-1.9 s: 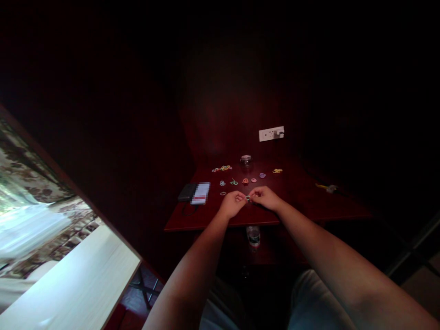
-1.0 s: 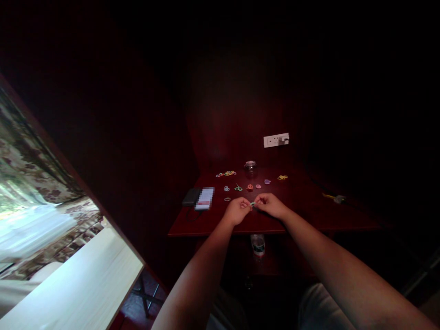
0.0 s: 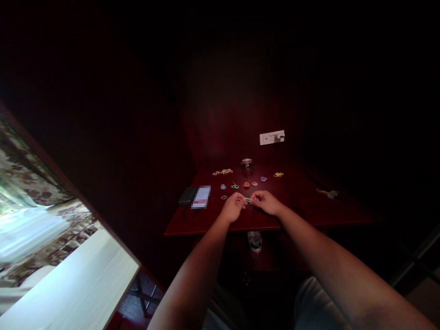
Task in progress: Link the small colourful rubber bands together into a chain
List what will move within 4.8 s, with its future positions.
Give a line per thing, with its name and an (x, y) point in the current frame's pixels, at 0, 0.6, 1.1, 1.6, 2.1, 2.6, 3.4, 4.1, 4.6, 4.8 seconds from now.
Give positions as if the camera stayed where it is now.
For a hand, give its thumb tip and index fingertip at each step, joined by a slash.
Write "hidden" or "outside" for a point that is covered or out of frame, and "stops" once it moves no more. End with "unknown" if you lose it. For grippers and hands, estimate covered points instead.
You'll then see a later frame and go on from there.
left hand: (246, 201)/(245, 201) (245, 199)/(244, 200) (247, 202)/(246, 201) (247, 203)/(246, 202) (247, 202)/(248, 201) (250, 205)/(249, 201) (250, 204)/(250, 204) (251, 206)/(248, 205) stops

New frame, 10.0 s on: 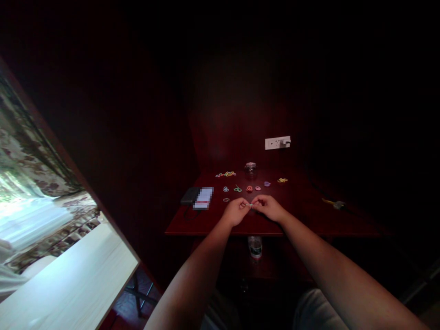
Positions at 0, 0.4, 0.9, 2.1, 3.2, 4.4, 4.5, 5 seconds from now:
right hand: (251, 206)/(252, 207) (253, 206)/(254, 208) (252, 207)/(254, 209) (253, 205)/(255, 207) (254, 204)/(255, 207) (256, 200)/(258, 203) (257, 199)/(259, 202) (253, 207)/(254, 208)

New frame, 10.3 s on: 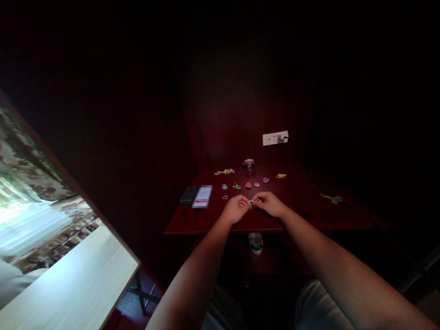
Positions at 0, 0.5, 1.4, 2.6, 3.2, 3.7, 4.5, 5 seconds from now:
left hand: (250, 206)/(249, 204) (248, 205)/(249, 204) (248, 204)/(248, 202) (249, 202)/(249, 201) (250, 205)/(248, 203) (248, 202)/(248, 200) (217, 169)/(219, 168) unknown
right hand: (252, 203)/(252, 203) (251, 202)/(254, 204) (251, 206)/(248, 201) (250, 205)/(252, 204) (251, 204)/(252, 203) (253, 200)/(252, 199) (252, 195)/(255, 200) (249, 194)/(255, 199)

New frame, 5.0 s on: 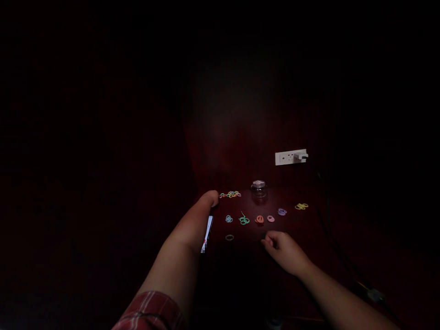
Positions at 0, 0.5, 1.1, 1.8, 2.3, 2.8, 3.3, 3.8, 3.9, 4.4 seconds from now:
small linked green and pastel rubber bands: (261, 240) (262, 236) (263, 241) (266, 252) (266, 252) (267, 252) (268, 254) (267, 253) stops
right hand: (263, 240)/(272, 249) (262, 236)/(271, 245) (264, 241)/(268, 246) (267, 252)/(269, 257) (272, 256)/(271, 258) (270, 256)/(272, 256) (273, 259)/(271, 258) (270, 251)/(271, 253) stops

